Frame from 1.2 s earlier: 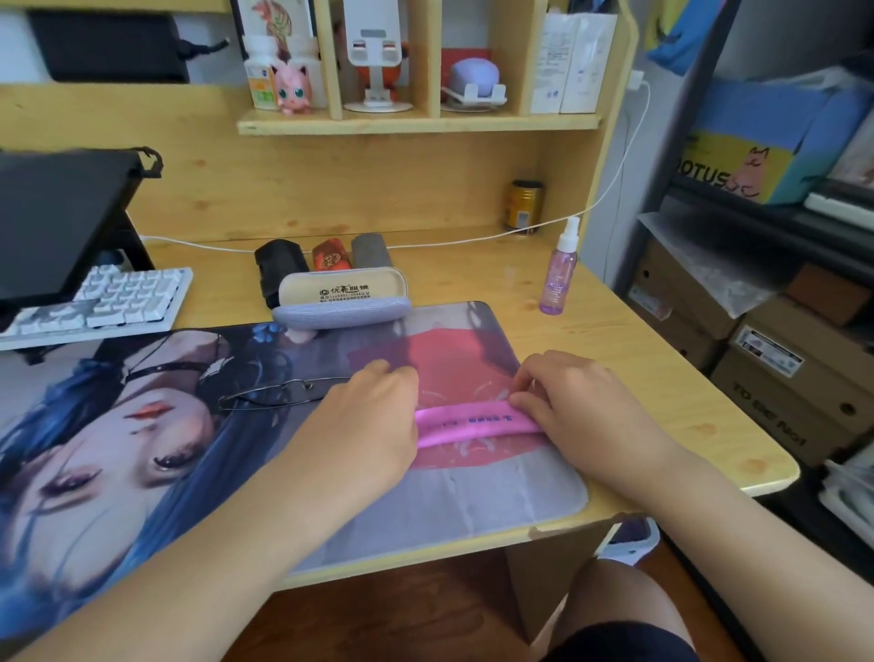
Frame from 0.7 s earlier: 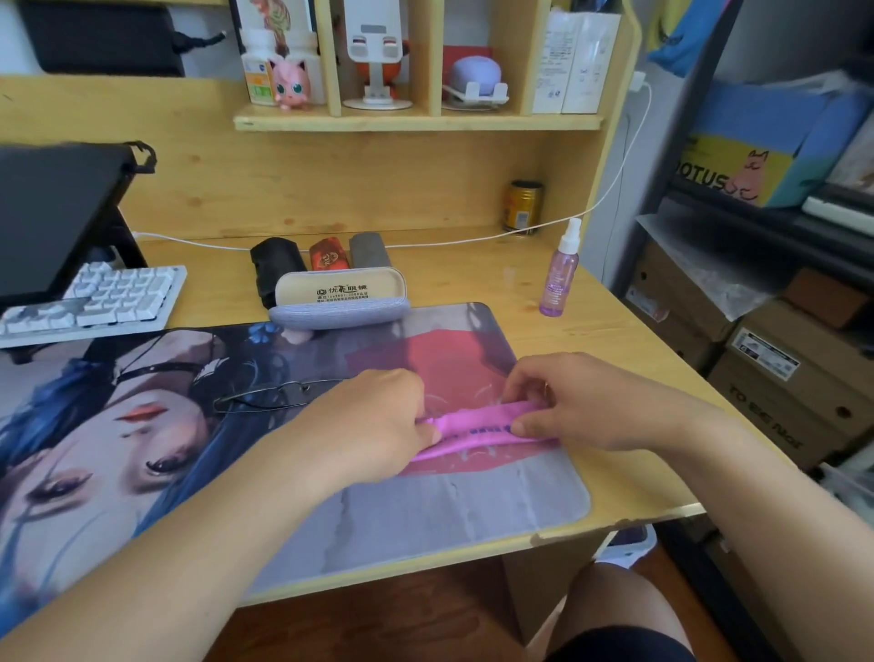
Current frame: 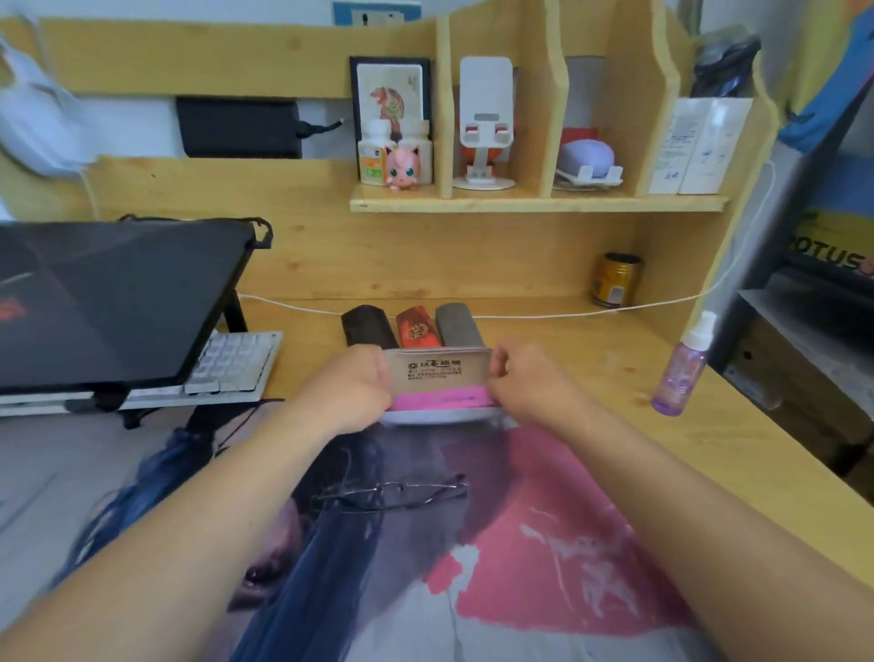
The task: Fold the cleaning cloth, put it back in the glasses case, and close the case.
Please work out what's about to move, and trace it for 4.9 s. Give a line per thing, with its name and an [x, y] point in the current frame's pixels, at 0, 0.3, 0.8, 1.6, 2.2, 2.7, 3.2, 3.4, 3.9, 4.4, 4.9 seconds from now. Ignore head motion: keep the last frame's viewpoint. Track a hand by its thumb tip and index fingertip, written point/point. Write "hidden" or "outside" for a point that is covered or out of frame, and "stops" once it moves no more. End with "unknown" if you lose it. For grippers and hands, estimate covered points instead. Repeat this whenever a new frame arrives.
pink cleaning cloth: [440, 399] [438, 420] [433, 424] [439, 440] stops
light blue-grey glasses case: [438, 386] [436, 400] [431, 401] [431, 399] [449, 413] [405, 418] [441, 418] [433, 416] [439, 417] [454, 415] [457, 418]
thin-framed eyeglasses: [392, 493] [392, 493] [392, 493] [370, 495] [494, 353] [465, 398] [441, 435] [434, 436] [430, 436] [456, 437] [456, 437]
left hand: [380, 402]/[385, 393] [378, 403]/[382, 401] [389, 409]/[379, 423] [392, 439]/[407, 381] [402, 445]/[417, 381] [411, 451]/[425, 397] [408, 449]/[422, 383] [407, 447]/[419, 380] [407, 450]/[420, 380] [414, 457]/[424, 381] [415, 455]/[416, 371]
right hand: [502, 385]/[496, 378] [501, 402]/[491, 392] [482, 406]/[501, 423] [432, 489]/[449, 474] [544, 303]/[543, 306] [427, 405]/[424, 412] [473, 426]/[467, 423] [466, 418]/[462, 430] [465, 426]/[467, 439] [614, 301]/[600, 311] [513, 352]/[512, 412]

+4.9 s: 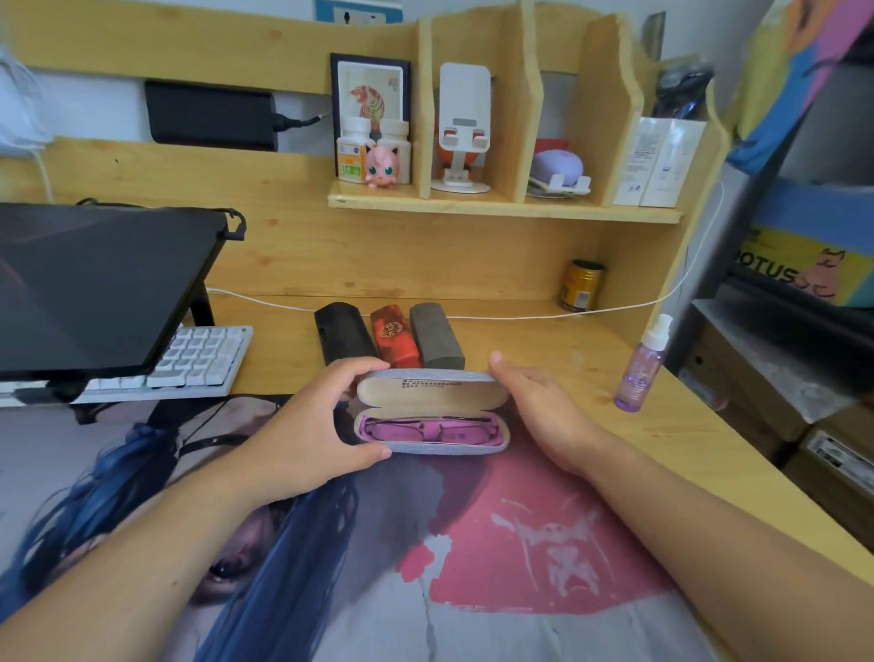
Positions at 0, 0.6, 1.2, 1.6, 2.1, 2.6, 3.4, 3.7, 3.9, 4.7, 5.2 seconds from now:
light blue-grey glasses case: [432, 411] [435, 424] [352, 344] [290, 346] [310, 339] [303, 345] stops
purple spray bottle: [642, 366] [642, 366] [642, 366] [642, 366] [642, 366] [642, 366] [594, 339] [454, 406] [460, 405] [486, 388] [493, 98]
small clear bottle cap: [575, 361] [575, 361] [575, 361] [575, 361] hidden hidden [681, 337] [525, 370] [517, 374] [514, 350] [514, 29]
left hand: [390, 448]/[392, 365] [389, 440]/[396, 407] [369, 340]/[365, 338] [292, 342]/[271, 345] [306, 324]/[276, 338] [446, 416]/[453, 384] [599, 364]/[592, 362] [452, 429]/[436, 427] [455, 427]/[443, 423] [489, 433]/[493, 381] [360, 362]/[366, 324]
right hand: [487, 348]/[485, 407] [465, 424]/[455, 392] [402, 446]/[403, 358] [473, 389]/[483, 347] [488, 394]/[489, 368] [561, 368]/[549, 353] [682, 324]/[687, 322] [536, 358]/[533, 352] [529, 367]/[525, 359] [473, 410]/[472, 391] [484, 97]/[500, 86]

